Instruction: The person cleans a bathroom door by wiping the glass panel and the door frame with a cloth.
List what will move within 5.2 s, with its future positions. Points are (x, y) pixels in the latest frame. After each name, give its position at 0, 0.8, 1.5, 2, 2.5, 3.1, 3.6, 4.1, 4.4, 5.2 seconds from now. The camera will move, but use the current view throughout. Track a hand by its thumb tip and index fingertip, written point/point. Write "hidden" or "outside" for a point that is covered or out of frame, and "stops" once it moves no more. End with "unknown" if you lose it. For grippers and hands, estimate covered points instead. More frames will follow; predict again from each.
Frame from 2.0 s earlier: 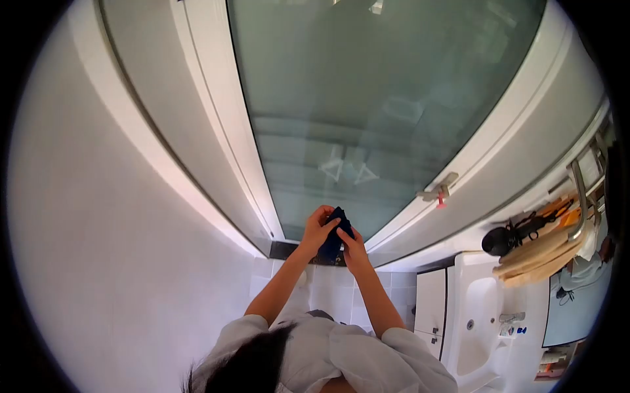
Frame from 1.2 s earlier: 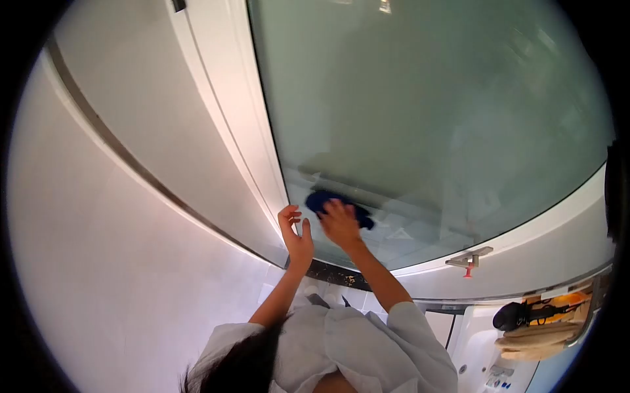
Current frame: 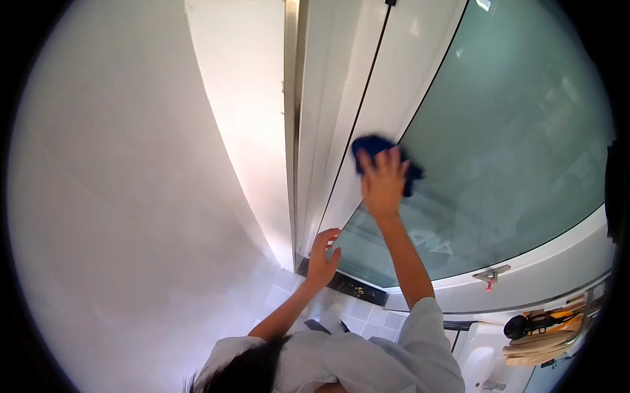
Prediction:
dark blue cloth: (386, 163) (366, 182) (404, 130) (465, 62) (442, 35) (365, 168) (344, 192) (342, 207) (423, 234) (433, 255)
left hand: (338, 250)/(337, 231) (336, 234)/(341, 226) (350, 202)/(341, 170) (389, 178)/(392, 143) (385, 167)/(382, 145) (345, 217)/(337, 196) (326, 254)/(319, 235) (337, 261)/(331, 243) (353, 251)/(347, 230) (389, 253)/(380, 239)
right hand: (365, 176)/(360, 153) (357, 199)/(348, 178) (372, 135)/(372, 104) (422, 65)/(429, 18) (404, 50)/outside (352, 178)/(339, 161) (341, 200)/(334, 183) (339, 214)/(330, 201) (402, 238)/(407, 225) (418, 249)/(429, 243)

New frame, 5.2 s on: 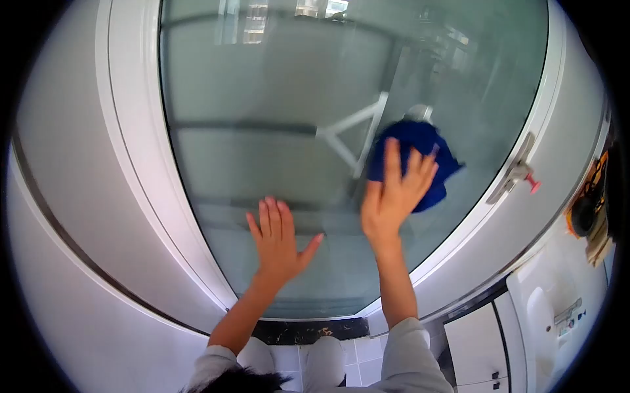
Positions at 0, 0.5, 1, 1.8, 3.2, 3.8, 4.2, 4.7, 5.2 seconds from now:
dark blue cloth: (413, 163) (320, 187) (263, 230) (199, 225) (171, 288) (175, 200) (233, 262) (232, 277) (321, 267)
left hand: (318, 236)/(278, 201) (314, 240)/(282, 201) (244, 280)/(209, 260) (222, 314)/(195, 298) (192, 326)/(161, 311) (191, 331)/(159, 317) (212, 327)/(188, 310) (210, 325)/(186, 309) (257, 321)/(240, 301)
right hand: (371, 175)/(386, 137) (303, 214)/(281, 189) (240, 241)/(229, 221) (175, 237)/(163, 215) (164, 304)/(154, 274) (168, 189)/(153, 153) (237, 272)/(214, 260) (230, 289)/(221, 277) (304, 265)/(316, 248)

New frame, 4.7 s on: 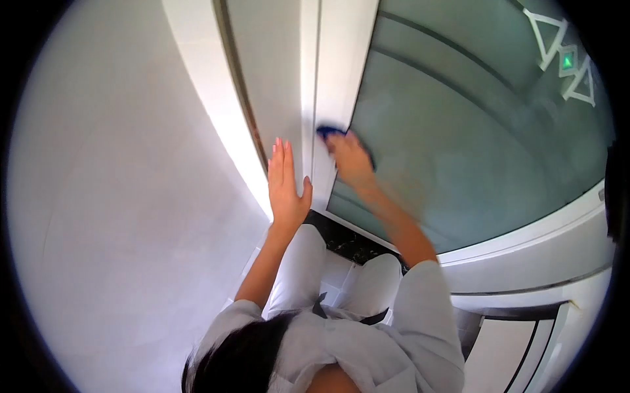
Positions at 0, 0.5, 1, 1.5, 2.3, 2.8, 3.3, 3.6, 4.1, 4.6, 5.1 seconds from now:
dark blue cloth: (345, 143) (453, 165) (505, 232) (562, 226) (526, 242) (541, 230) (545, 233) (541, 230) (565, 221) (525, 238) (531, 243)
left hand: (303, 178)/(287, 143) (360, 194)/(359, 157) (403, 185)/(411, 150) (423, 194)/(435, 162) (478, 225)/(502, 210) (473, 223)/(497, 209) unknown
right hand: (335, 156)/(331, 138) (435, 155)/(457, 141) (500, 229)/(517, 227) (553, 218)/(571, 216) (517, 240)/(533, 230) (544, 229)/(551, 228) (555, 224)/(559, 225) (548, 221)/(552, 220) (575, 215)/(577, 217) (533, 232)/(539, 229) (543, 234)/(547, 234)

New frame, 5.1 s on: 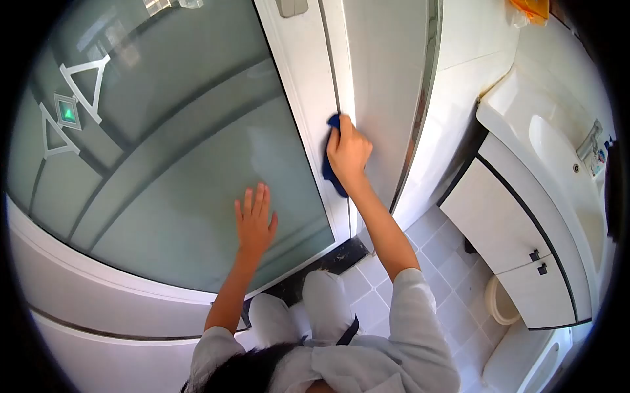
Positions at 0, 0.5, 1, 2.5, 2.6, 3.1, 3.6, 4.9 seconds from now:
dark blue cloth: (335, 155) (318, 114) (319, 116) (314, 135) (309, 118) (309, 118) (298, 114) (303, 83)
right hand: (337, 129)/(340, 123) (322, 87)/(326, 83) (327, 88)/(330, 84) (316, 115)/(317, 99) (310, 94)/(313, 78) (313, 94)/(313, 80) (303, 77)/(304, 63) (312, 39)/(315, 29)

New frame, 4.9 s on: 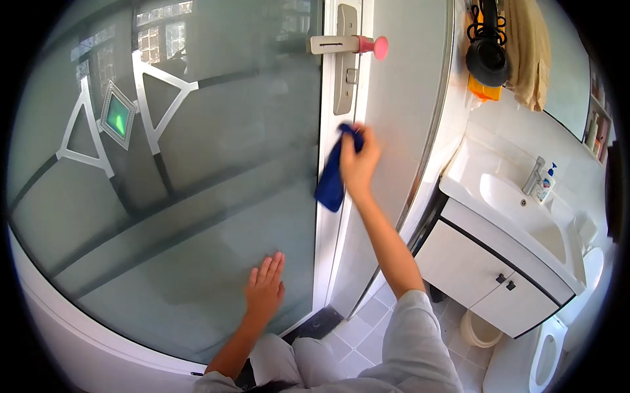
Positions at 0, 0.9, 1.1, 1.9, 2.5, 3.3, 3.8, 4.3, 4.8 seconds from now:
dark blue cloth: (336, 169) (342, 164) (331, 186) (328, 168) (329, 202) (365, 114) (370, 115) (375, 116) (370, 154)
right hand: (348, 136)/(350, 128) (357, 122)/(359, 117) (337, 158)/(340, 149) (338, 136)/(341, 125) (331, 197)/(341, 177) (365, 101)/(367, 74) (368, 94)/(371, 68) (371, 97)/(367, 82) (365, 143)/(361, 131)

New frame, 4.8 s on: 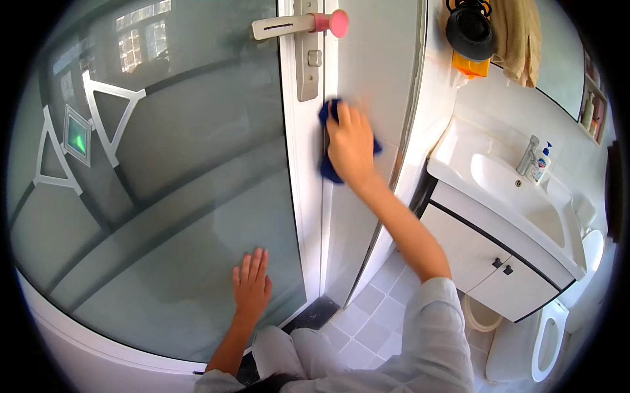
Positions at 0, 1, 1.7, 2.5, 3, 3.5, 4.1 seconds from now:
dark blue cloth: (343, 140) (345, 82) (354, 131) (353, 73) (353, 72) (351, 73) (347, 104)
right hand: (337, 129)/(332, 116) (337, 63)/(333, 54) (344, 120)/(338, 115) (337, 51)/(337, 46) (339, 50)/(339, 45) (337, 56)/(338, 50) (337, 87)/(337, 80)

